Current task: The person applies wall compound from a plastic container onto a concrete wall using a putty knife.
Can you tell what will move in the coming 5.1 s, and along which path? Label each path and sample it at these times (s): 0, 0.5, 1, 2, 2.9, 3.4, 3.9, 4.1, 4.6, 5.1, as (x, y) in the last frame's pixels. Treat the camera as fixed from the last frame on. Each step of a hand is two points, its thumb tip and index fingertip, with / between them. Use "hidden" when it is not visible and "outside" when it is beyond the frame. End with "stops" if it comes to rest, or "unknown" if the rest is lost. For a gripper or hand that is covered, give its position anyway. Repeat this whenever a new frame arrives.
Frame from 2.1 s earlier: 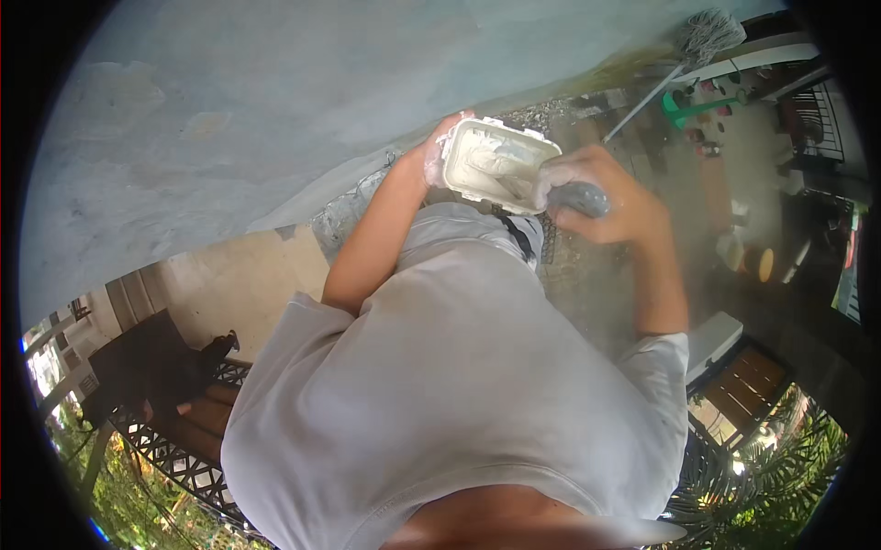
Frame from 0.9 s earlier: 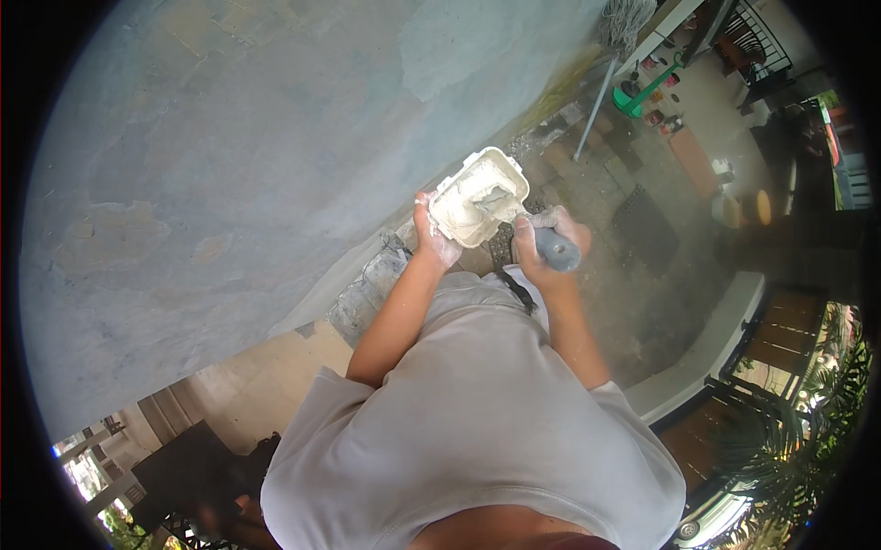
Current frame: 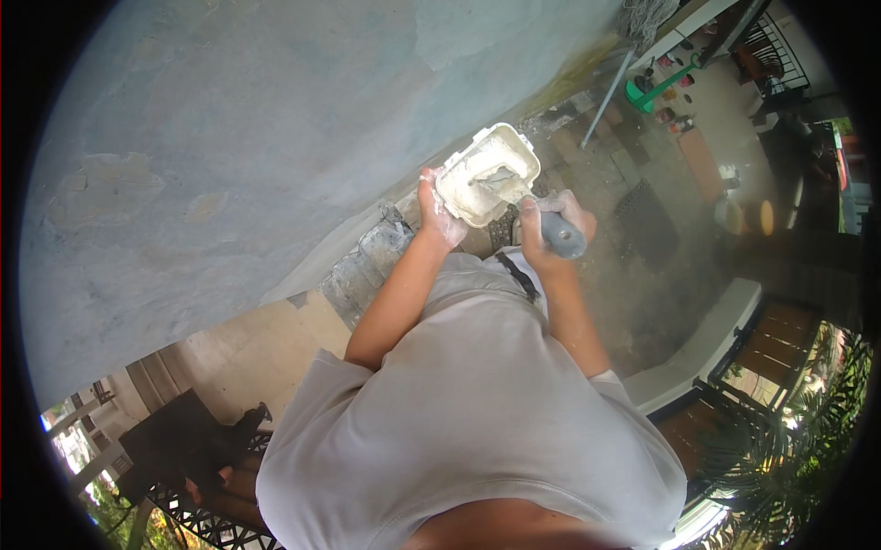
white plastic container: (487, 175) (490, 171) (487, 162) (475, 165) (481, 178) (503, 170) (530, 168) (527, 175) (548, 172) (582, 186)
gray-handled putty knife: (531, 208) (528, 196) (525, 194) (517, 192) (509, 213) (535, 207) (591, 198) (588, 194) (610, 202) (635, 221)
left hand: (424, 162)/(469, 150) (428, 160)/(472, 146) (430, 160)/(472, 142) (425, 158)/(464, 144) (439, 155)/(483, 154) (467, 148)/(505, 144) (493, 156)/(529, 145) (495, 163)/(523, 148) (518, 163)/(548, 150) (562, 167)/(588, 164)
right hand: (516, 194)/(528, 206) (514, 183)/(528, 201) (512, 184)/(527, 203) (514, 184)/(521, 195) (495, 221)/(513, 216) (519, 220)/(538, 207) (585, 216)/(599, 198) (580, 209)/(590, 191) (605, 220)/(611, 204) (626, 236)/(631, 223)

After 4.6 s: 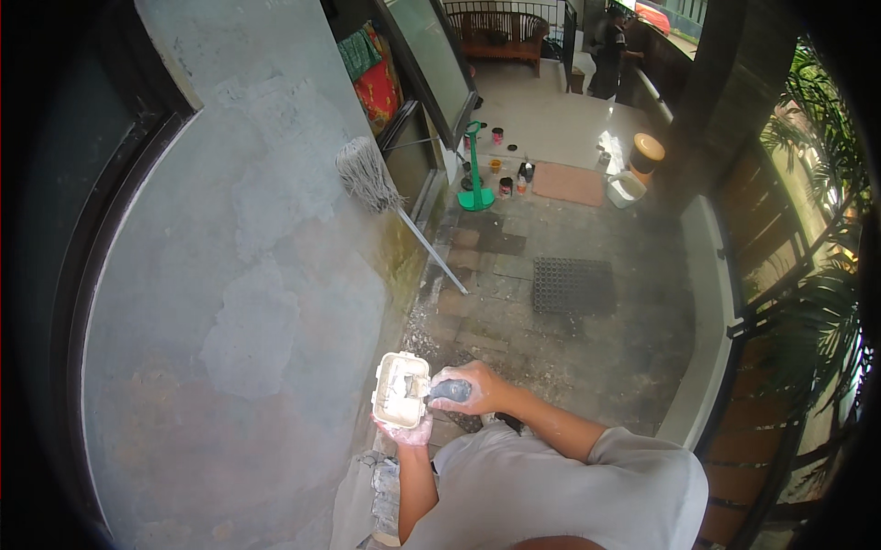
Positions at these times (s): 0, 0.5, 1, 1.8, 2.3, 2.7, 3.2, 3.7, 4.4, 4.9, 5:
white plastic container: (401, 389) (430, 377) (420, 390) (413, 400) (403, 418) (378, 441) (369, 442) (348, 438) (363, 435) (395, 421) (397, 417)
gray-handled putty knife: (432, 389) (466, 379) (456, 395) (448, 408) (429, 434) (399, 455) (390, 459) (367, 459) (380, 460) (398, 456) (401, 450)
left hand: (375, 403)/(388, 375) (403, 381)/(421, 358) (384, 400)/(407, 372) (379, 414)/(404, 378) (368, 428)/(394, 397) (344, 459)/(370, 423) (336, 456)/(358, 424) (318, 447)/(341, 418) (333, 442)/(355, 417) (360, 421)/(386, 404) (362, 419)/(386, 400)
right hand: (437, 405)/(436, 388) (464, 398)/(465, 382) (457, 409)/(458, 393) (456, 433)/(452, 387) (422, 454)/(425, 407) (396, 468)/(392, 430) (384, 471)/(380, 434) (354, 465)/(359, 425) (379, 470)/(384, 444) (398, 469)/(394, 454) (397, 461)/(398, 449)

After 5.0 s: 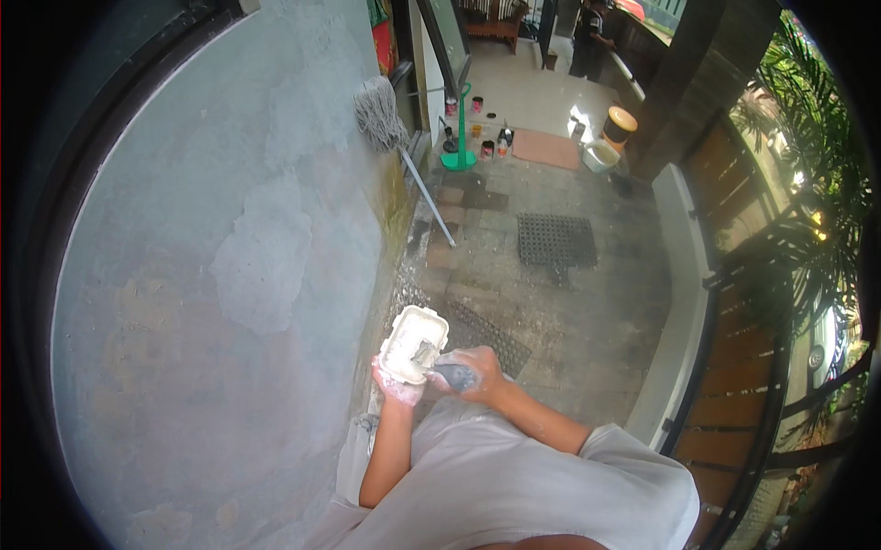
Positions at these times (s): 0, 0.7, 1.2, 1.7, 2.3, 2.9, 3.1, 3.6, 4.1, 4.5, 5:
white plastic container: (414, 345) (397, 328) (405, 323) (405, 313) (407, 315) (408, 317) stops
gray-handled putty knife: (436, 366) (426, 319) (435, 312) (441, 308) (435, 310) (442, 298) (439, 295) (440, 298) (435, 301) (438, 305) (432, 328)
left hand: (376, 351)/(401, 328) (364, 347)/(383, 315) (375, 354)/(382, 322) (366, 345)/(380, 309) (364, 345)/(381, 303) (365, 341)/(385, 301) (366, 343)/(387, 307) (366, 341)/(389, 306) (364, 340)/(390, 298) (368, 339)/(391, 301) (373, 344)/(387, 309)
right hand: (432, 381)/(433, 364) (426, 332)/(430, 307) (434, 318)/(442, 297) (446, 315)/(460, 291) (442, 320)/(454, 302) (448, 306)/(464, 294) (444, 302)/(462, 292) (444, 299)/(463, 295) (443, 302)/(462, 300) (444, 312)/(462, 305) (442, 334)/(462, 328)

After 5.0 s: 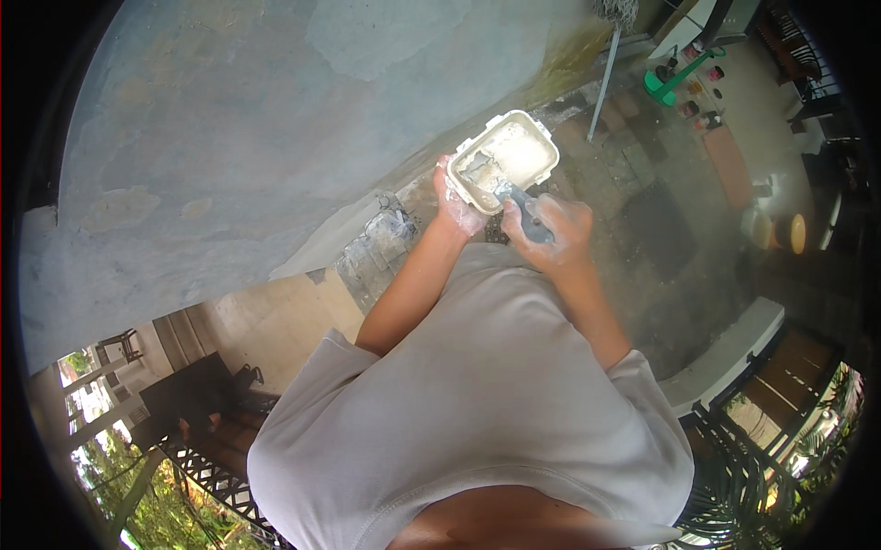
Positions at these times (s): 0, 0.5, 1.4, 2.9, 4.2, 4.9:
white plastic container: (502, 162) (499, 159) (494, 171) (465, 210) (389, 264) (345, 250)
gray-handled putty knife: (507, 192) (518, 185) (537, 192) (480, 258) (407, 326) (367, 228)
left hand: (447, 151)/(488, 134) (446, 157)/(481, 138) (442, 159)/(483, 144) (414, 212)/(452, 190) (347, 282)/(364, 249) (306, 273)/(323, 225)
right hand: (509, 205)/(531, 219) (521, 197)/(542, 212) (534, 202)/(551, 212) (471, 270)/(477, 258) (412, 332)/(411, 327) (383, 243)/(379, 215)

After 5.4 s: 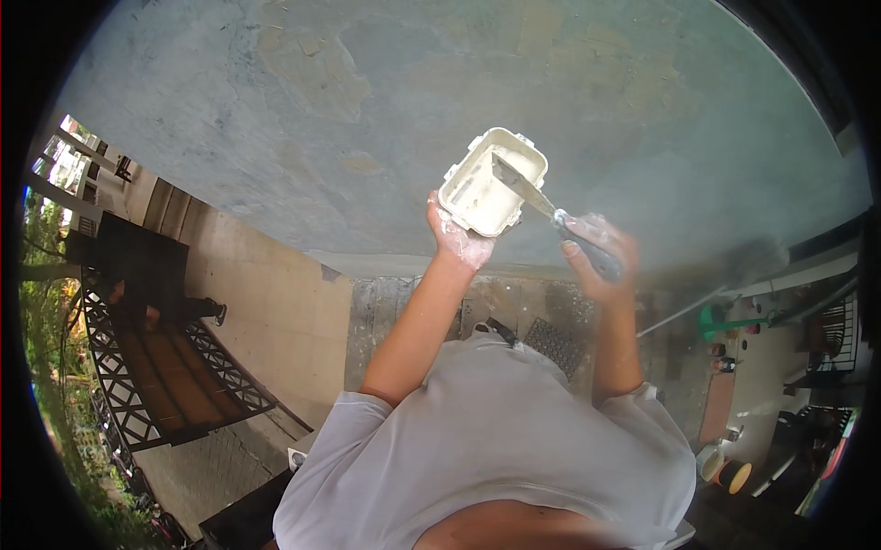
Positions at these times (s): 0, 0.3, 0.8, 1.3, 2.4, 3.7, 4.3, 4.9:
white plastic container: (493, 181) (488, 187) (492, 193) (491, 198) (469, 218) (478, 227) (471, 239) (432, 283)
gray-handled putty knife: (556, 216) (535, 234) (561, 215) (562, 228) (615, 86) (618, 156) (580, 84) (569, 133)
left hand: (434, 185)/(475, 161) (430, 192)/(470, 165) (432, 195)/(472, 174) (439, 195)/(476, 177) (430, 207)/(467, 191) (441, 213)/(480, 203) (429, 225)/(469, 213) (401, 274)/(431, 258)
right hand: (564, 247)/(570, 223) (547, 261)/(544, 242) (564, 240)/(570, 222) (567, 252)/(570, 235) (643, 105)/(637, 92) (641, 163)/(649, 160) (590, 113)/(591, 111) (569, 143)/(560, 149)

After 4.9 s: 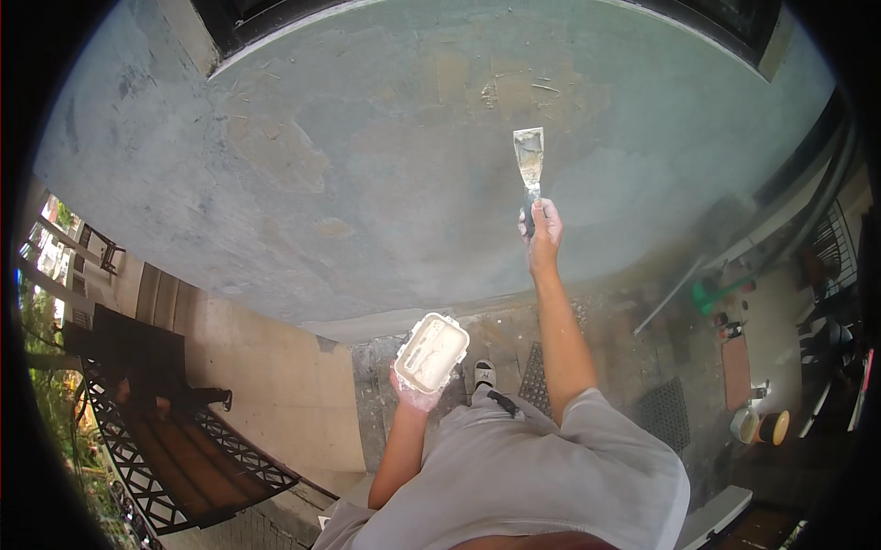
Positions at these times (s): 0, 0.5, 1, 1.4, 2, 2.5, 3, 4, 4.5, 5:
white plastic container: (431, 353) (437, 361) (437, 377) (449, 370) (451, 381) (447, 381) (452, 380) (451, 386) (453, 382) (454, 358)
gray-handled putty knife: (531, 184) (502, 153) (500, 145) (509, 184) (509, 206) (510, 182) (551, 162) (545, 165) (561, 152) (549, 201)
left hand: (400, 351)/(425, 330) (404, 363)/(431, 343) (403, 374)/(431, 352) (412, 368)/(443, 346) (410, 382)/(442, 357) (410, 381)/(441, 359) (412, 382)/(445, 355) (414, 382)/(446, 359) (418, 378)/(450, 356) (420, 355)/(451, 335)
right hand: (533, 196)/(525, 202) (504, 166)/(499, 179) (505, 154)/(501, 170) (510, 195)/(500, 202) (506, 211)/(497, 219) (509, 189)/(505, 208) (550, 184)/(547, 174) (542, 184)/(554, 183) (555, 172)/(565, 173) (541, 213)/(555, 213)

